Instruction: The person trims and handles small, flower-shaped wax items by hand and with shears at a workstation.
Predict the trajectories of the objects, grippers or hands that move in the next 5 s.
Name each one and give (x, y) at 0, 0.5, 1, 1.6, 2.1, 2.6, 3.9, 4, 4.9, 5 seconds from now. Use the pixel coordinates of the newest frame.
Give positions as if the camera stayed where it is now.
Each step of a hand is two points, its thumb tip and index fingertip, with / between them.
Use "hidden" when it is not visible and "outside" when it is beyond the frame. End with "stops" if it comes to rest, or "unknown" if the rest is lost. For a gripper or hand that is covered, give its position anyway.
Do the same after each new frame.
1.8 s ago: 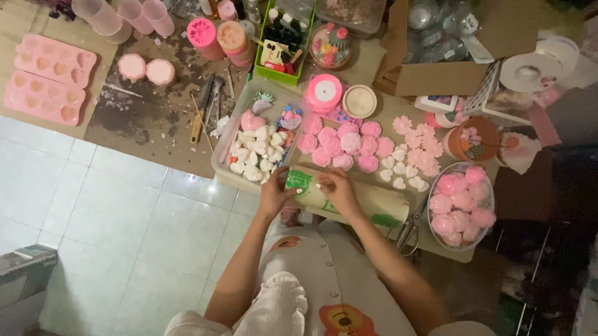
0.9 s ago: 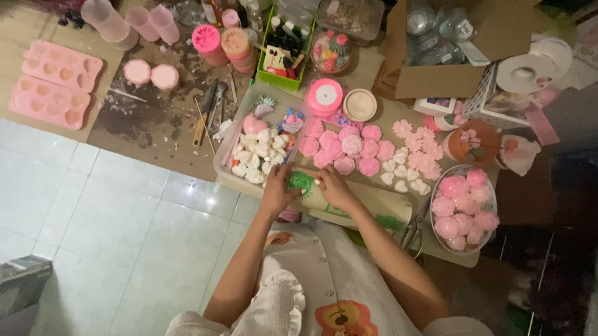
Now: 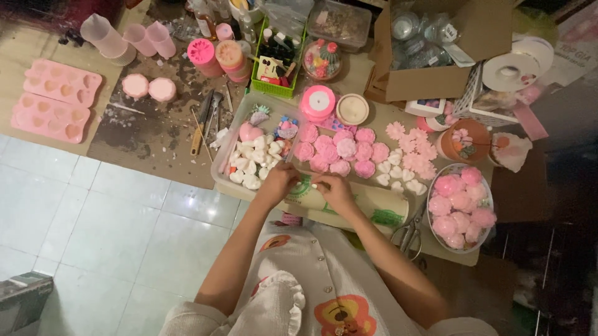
white wax heart: (397, 154) (397, 154) (397, 154) (397, 154) (399, 156) (315, 159) (308, 171) stops
left hand: (296, 182)/(298, 179) (297, 194)/(299, 192) (295, 192)/(298, 189) (299, 175)/(307, 171) (301, 172)/(307, 170) (309, 165)/(314, 161) (303, 154)/(307, 148) (301, 157)/(307, 148) (312, 180)/(311, 163) (311, 181)/(312, 164)
right hand: (315, 186)/(313, 181) (322, 193)/(320, 188) (395, 197)/(404, 191) (403, 176)/(408, 166) (401, 165)/(404, 155) (319, 161)/(317, 155) (312, 179)/(307, 160) (308, 179)/(309, 155) (314, 177)/(313, 166) (317, 178)/(316, 168)

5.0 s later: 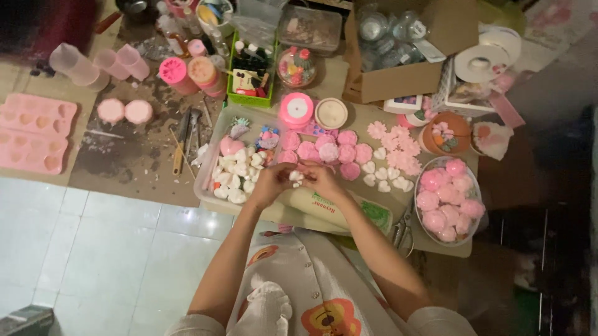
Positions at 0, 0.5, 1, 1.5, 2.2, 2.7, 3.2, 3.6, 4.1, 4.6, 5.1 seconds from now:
metal shears: (404, 227) (404, 227) (411, 237) (352, 228) (332, 202) (328, 189) (314, 191) (305, 189) (417, 239) (414, 228) hidden
white wax heart: (296, 176) (293, 182) (294, 183) (294, 178) (291, 174) (293, 174) (295, 171) (294, 165) (282, 165) (356, 195) (364, 200)
left hand: (296, 185)/(295, 168) (292, 186)/(297, 179) (291, 182)/(295, 177) (292, 178)/(296, 172) (289, 174)/(293, 169) (292, 172)/(296, 167) (293, 170)/(295, 165) (290, 165)/(295, 158) (276, 163)/(280, 153) (350, 195)/(355, 185) (358, 199)/(363, 190)
right hand: (302, 181)/(301, 172) (387, 209)/(389, 204) (393, 254)/(407, 250) (355, 232)/(333, 258) (329, 214)/(329, 224) (337, 209)/(344, 186) (322, 211)/(330, 187) (310, 207)/(318, 189) (400, 248)/(410, 251) (392, 233)/(405, 238) (392, 224)/(390, 217)

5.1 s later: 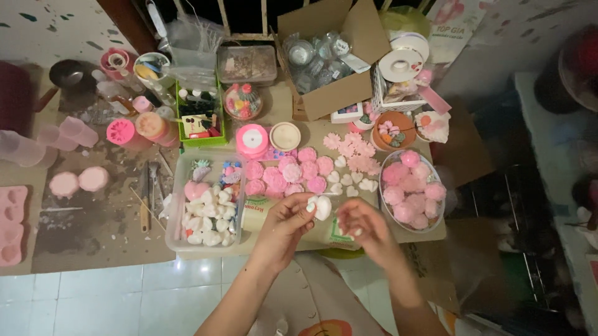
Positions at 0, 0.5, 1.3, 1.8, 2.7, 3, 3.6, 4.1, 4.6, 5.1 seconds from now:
white wax heart: (321, 207) (329, 226) (329, 259) (328, 233) (328, 234) (331, 237) (333, 236) (334, 241) (334, 241) (338, 240)
left hand: (310, 208)/(315, 198) (318, 225)/(325, 212) (324, 245)/(333, 237) (325, 239)/(323, 214) (321, 233)/(325, 220) (329, 237)/(333, 226) (327, 239)/(329, 224) (328, 243)/(331, 230) (329, 247)/(333, 232) (334, 242)/(339, 228)
right hand: (349, 223)/(347, 217) (341, 221)/(344, 218) (336, 250)/(339, 230) (358, 235)/(354, 222) (349, 242)/(349, 237) (343, 239)/(342, 235) (361, 249)/(362, 236) (348, 252)/(351, 241) (344, 228)/(346, 228) (343, 234)/(333, 235)

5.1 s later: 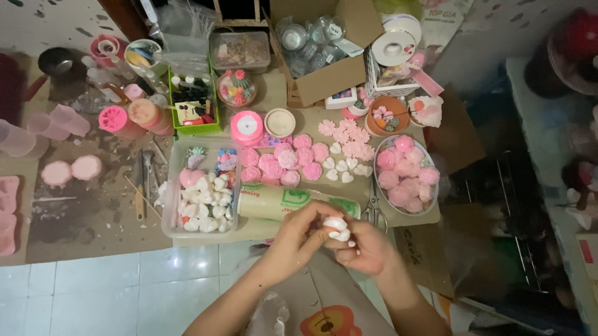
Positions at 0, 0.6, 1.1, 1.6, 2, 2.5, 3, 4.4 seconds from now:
white wax heart: (336, 228) (342, 218) (336, 164) (334, 166) (332, 172) (325, 181) (319, 201) (208, 180)
left hand: (333, 229)/(337, 215) (339, 224)/(336, 184) (335, 170)/(316, 135) (340, 173)/(324, 140) (333, 178)/(329, 148) (319, 182)/(327, 156) (314, 211)/(324, 199) (220, 189)/(218, 184)
right hand: (341, 223)/(331, 224) (353, 221)/(350, 209) (352, 176)/(358, 152) (348, 163)/(347, 156) (354, 157)/(349, 153) (339, 175)/(331, 169) (320, 198)/(316, 200) (352, 211)/(350, 207)

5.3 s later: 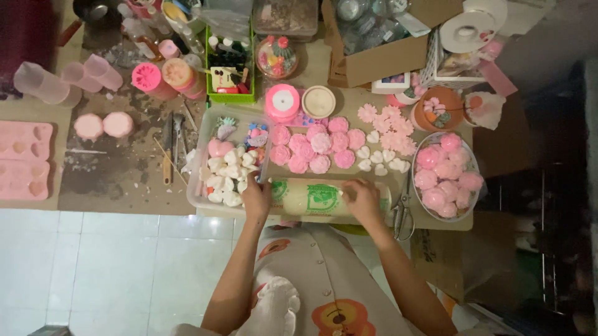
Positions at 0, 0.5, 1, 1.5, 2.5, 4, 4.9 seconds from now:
roll of plastic wrap with green print: (329, 199) (326, 198) (328, 198) (328, 192) (328, 189) stops
left hand: (267, 181)/(258, 172) (300, 188)/(293, 171) (299, 183)/(299, 178) (306, 179)/(307, 171) (304, 182)/(306, 177) (301, 156)/(301, 156) (303, 157)/(301, 157)
right hand: (345, 193)/(345, 183) (349, 185)/(350, 183) (351, 183)/(351, 179) (358, 181)/(359, 177) (363, 181)/(365, 176) (356, 175)/(340, 170) (356, 180)/(342, 178)

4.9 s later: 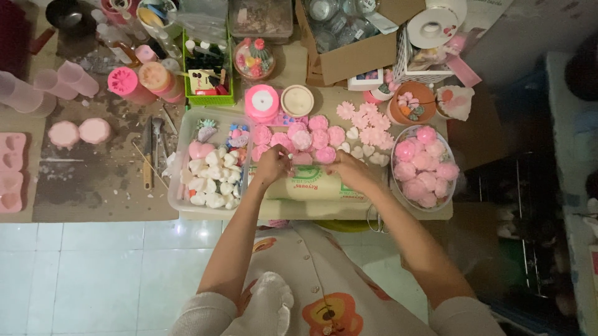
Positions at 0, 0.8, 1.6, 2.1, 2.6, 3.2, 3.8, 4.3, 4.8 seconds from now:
roll of plastic wrap with green print: (310, 183) (310, 180) (311, 182) (310, 181) (308, 182) (307, 192) (307, 186) (311, 192) (314, 198)
pale pink wax daisy: hidden hidden hidden (376, 136) (376, 136) (376, 136) (381, 115) (350, 145) (306, 164)
left hand: (289, 155)/(287, 156) (291, 174)/(291, 169) (293, 166)/(293, 167) (293, 171)/(294, 169) (289, 180)/(290, 179) (294, 178)/(294, 176) (294, 182)/(294, 180) (298, 175)/(299, 171) (299, 171)/(301, 166)
right hand: (341, 175)/(328, 173) (344, 152)/(345, 147) (318, 183)/(328, 160) (329, 177)/(322, 165) (364, 160)/(367, 160) (357, 176)/(361, 176) (369, 121)/(391, 116) (352, 153)/(357, 134) (310, 163)/(301, 156)

